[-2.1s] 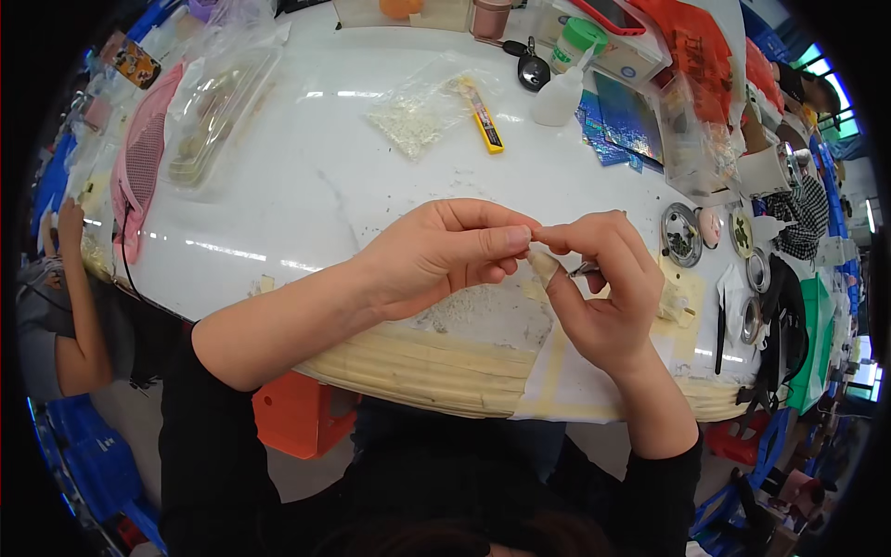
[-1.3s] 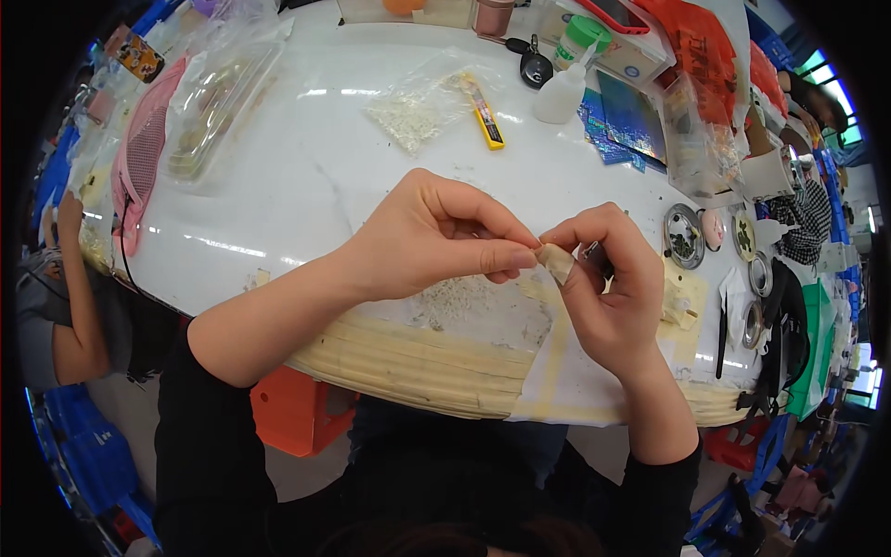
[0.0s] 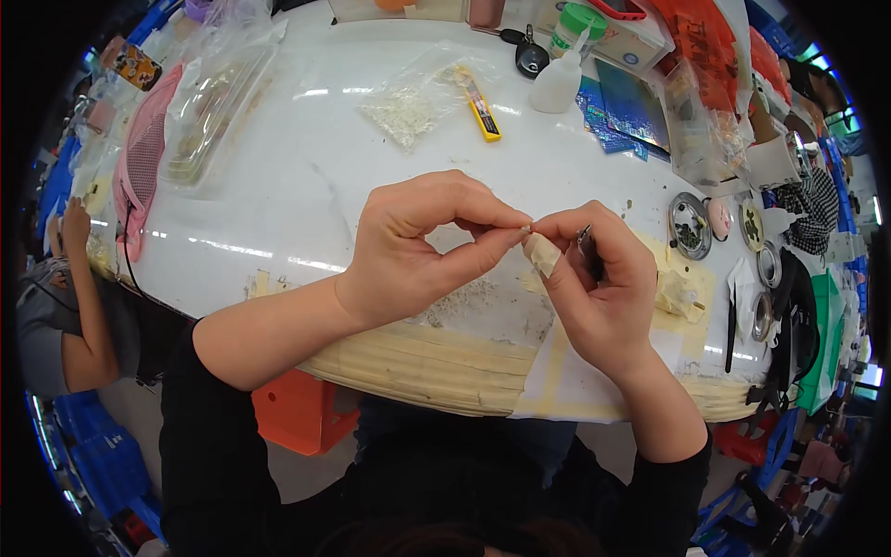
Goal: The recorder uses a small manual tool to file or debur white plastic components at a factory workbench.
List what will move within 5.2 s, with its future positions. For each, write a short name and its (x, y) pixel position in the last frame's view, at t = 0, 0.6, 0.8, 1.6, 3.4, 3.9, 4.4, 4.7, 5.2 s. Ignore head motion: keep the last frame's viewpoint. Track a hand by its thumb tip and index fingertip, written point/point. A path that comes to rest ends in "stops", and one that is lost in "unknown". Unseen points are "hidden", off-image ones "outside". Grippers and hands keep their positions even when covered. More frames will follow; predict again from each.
small metal knife blade: (588, 248) (573, 264) (569, 234) (559, 240) (560, 243) (560, 246) (561, 242) (559, 246) (595, 239)
tiny white plastic component: (529, 228) (533, 234) (529, 233) (533, 236) (535, 239) (533, 241) (534, 241) (534, 241) (524, 205)
right hand: (538, 250)/(536, 233) (549, 259)/(548, 238) (535, 255)/(553, 233) (530, 245)/(569, 249) (529, 243)/(573, 250) (541, 257)/(566, 252) (528, 244)/(577, 252) (542, 248)/(574, 255) (564, 235)/(562, 213)

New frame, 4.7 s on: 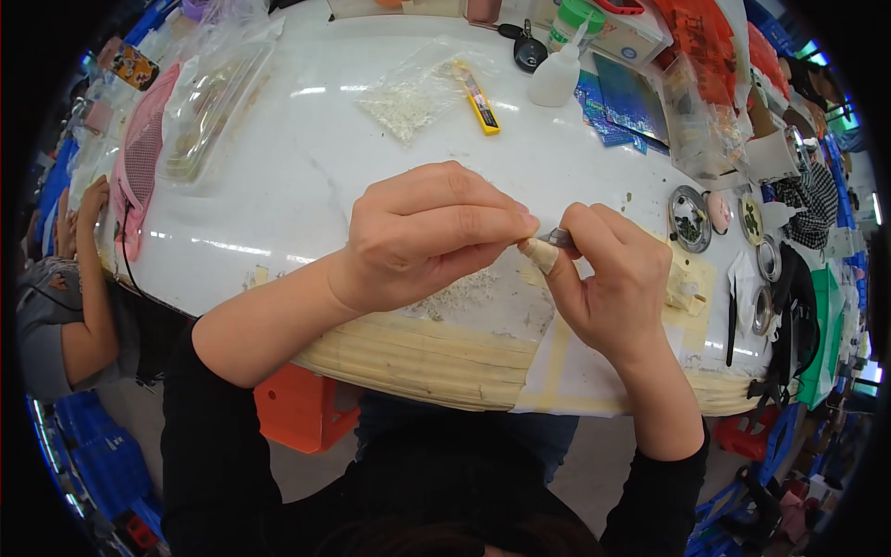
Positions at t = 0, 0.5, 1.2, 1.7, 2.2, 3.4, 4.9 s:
small metal knife blade: (560, 238) (595, 231) (613, 251) (608, 254) (605, 249) (562, 226) (555, 227)
tiny white plastic component: (535, 233) (524, 197) (530, 217) (530, 212) (534, 219) (531, 222) (529, 226)
left hand: (500, 229)/(529, 224) (505, 207)/(513, 206) (515, 218)/(528, 226) (512, 208)/(517, 220) (515, 229)/(521, 223) (504, 228)/(518, 213) (499, 229)/(517, 215)
right hand: (542, 241)/(575, 248) (565, 228)/(562, 205) (553, 239)/(535, 211) (554, 241)/(540, 214) (546, 238)/(554, 227) (529, 237)/(567, 240) (535, 239)/(567, 241)

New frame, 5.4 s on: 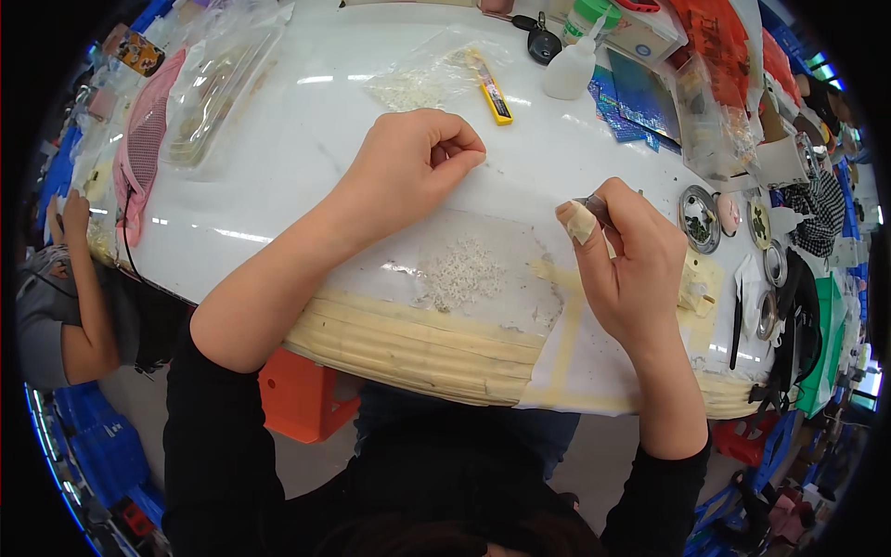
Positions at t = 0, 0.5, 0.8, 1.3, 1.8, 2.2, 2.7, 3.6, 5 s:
small metal knife blade: (594, 206) (592, 205) (589, 206) (589, 208) (613, 239) (625, 246) (614, 249) (590, 265) (572, 219)
tiny white plastic component: hidden hidden (515, 256) (534, 207) (543, 209) (550, 208) (549, 214) (538, 194) (542, 219)
left hand: (474, 159)/(470, 157) (502, 243)/(499, 234) (501, 257)/(498, 248) (526, 213)/(515, 216) (531, 199)/(536, 223) (531, 219)/(536, 215) (531, 224)/(538, 217) (518, 198)/(535, 194) (514, 218)/(534, 206)
right hand: (557, 211)/(599, 228) (559, 211)/(598, 228) (559, 214)/(595, 229) (565, 221)/(586, 225) (570, 236)/(558, 214) (579, 240)/(564, 207) (573, 244)/(563, 216) (573, 253)/(546, 200) (544, 233)/(586, 228)

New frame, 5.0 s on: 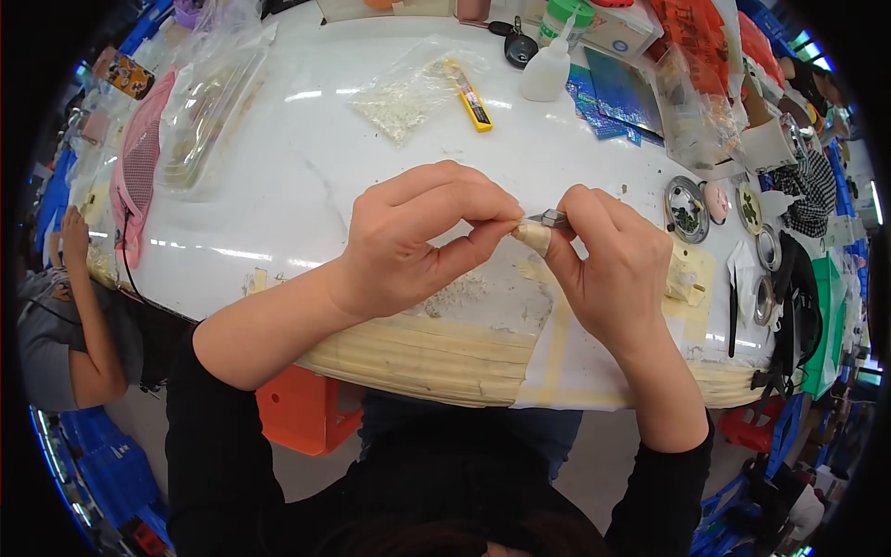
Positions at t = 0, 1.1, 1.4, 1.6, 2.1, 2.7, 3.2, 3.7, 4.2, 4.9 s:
small metal knife blade: (554, 219) (551, 222) (558, 211) (563, 209) (553, 216) (551, 218) (551, 224) (550, 217) (550, 219) (575, 209)
left hand: (495, 222)/(512, 208) (491, 222)/(507, 209) (502, 214)/(510, 205) (502, 203)/(510, 208) (495, 222)/(509, 212) (493, 219)/(510, 210) (492, 221)/(510, 211) (495, 225)/(511, 211) (497, 226)/(512, 213) (503, 212)/(502, 211)
right hand: (527, 234)/(568, 226) (542, 232)/(570, 231) (532, 230)/(567, 222) (535, 226)/(569, 220) (534, 233)/(569, 225) (533, 232)/(567, 230) (538, 235)/(562, 229) (533, 229)/(565, 231) (536, 235)/(557, 235) (531, 227)/(543, 201)

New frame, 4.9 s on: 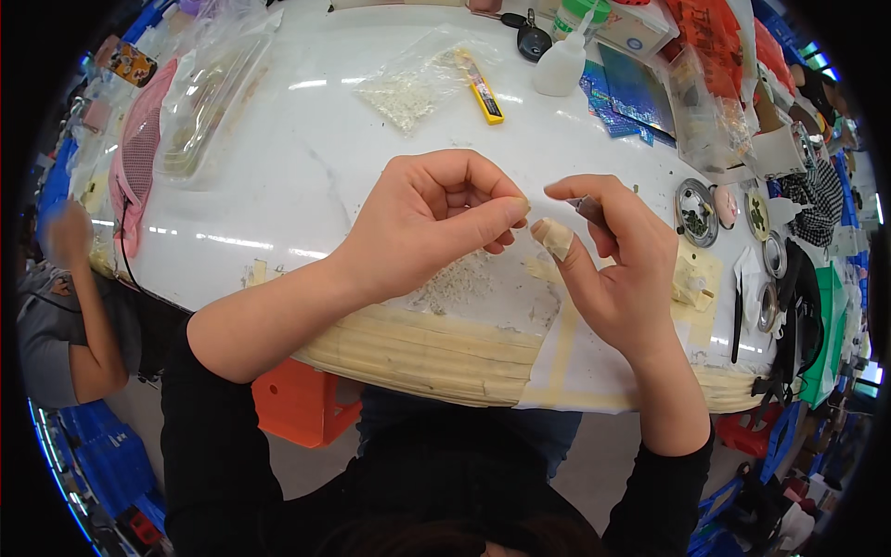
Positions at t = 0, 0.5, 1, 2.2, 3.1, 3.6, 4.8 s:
small metal knife blade: (589, 209) (611, 276) (572, 203) (561, 213) (561, 213) (562, 213) (592, 216)
tiny white plastic component: (529, 203) (514, 187) (524, 204) (532, 211) (532, 210) hidden (527, 201)
left hand: (515, 209)/(515, 208) (505, 188)/(499, 199) (518, 208)/(516, 215) (522, 218)/(521, 221) (519, 222)/(519, 219) unknown
right hand: (543, 225)/(556, 199) (567, 257)/(546, 231) (530, 240)/(559, 210) (547, 229)/(568, 221) (548, 231)/(571, 227) (546, 231)/(570, 225) (563, 232)/(552, 199)

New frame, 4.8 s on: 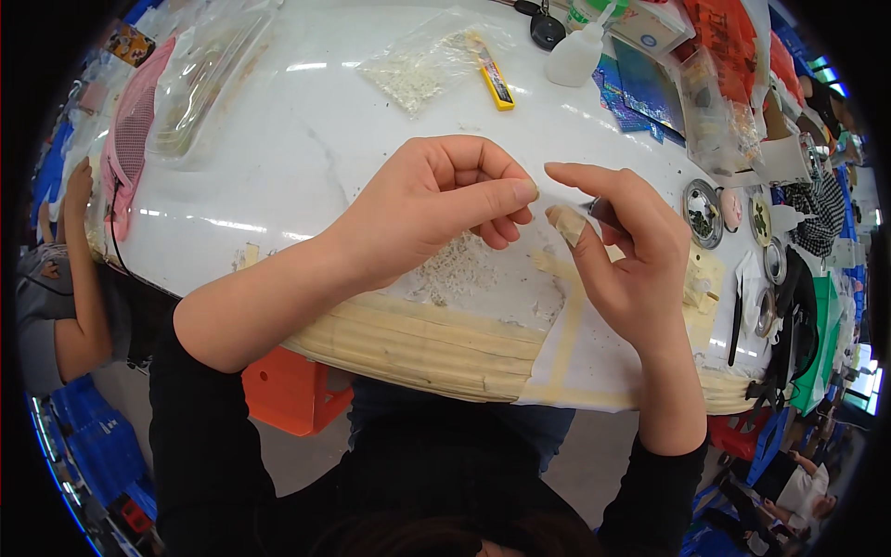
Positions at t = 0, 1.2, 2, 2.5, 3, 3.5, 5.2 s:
small metal knife blade: (603, 210) (617, 230) (608, 249) (624, 251) (587, 268) (582, 203) (573, 219)
tiny white plastic component: (537, 191) (540, 199) (548, 209) (550, 208) (536, 182) (548, 205) (554, 216)
left hand: (525, 186)/(526, 200) (528, 202)/(545, 208) (533, 210)/(538, 214) (530, 223)/(540, 217) (513, 196)/(525, 183) (513, 212)/(540, 198) (510, 213)/(543, 207)
right hand: (572, 226)/(563, 191) (586, 230)/(557, 190) (583, 235)/(560, 204) (582, 242)/(564, 213) (567, 249)/(542, 171) (537, 230)/(584, 212) (553, 229)/(576, 232)

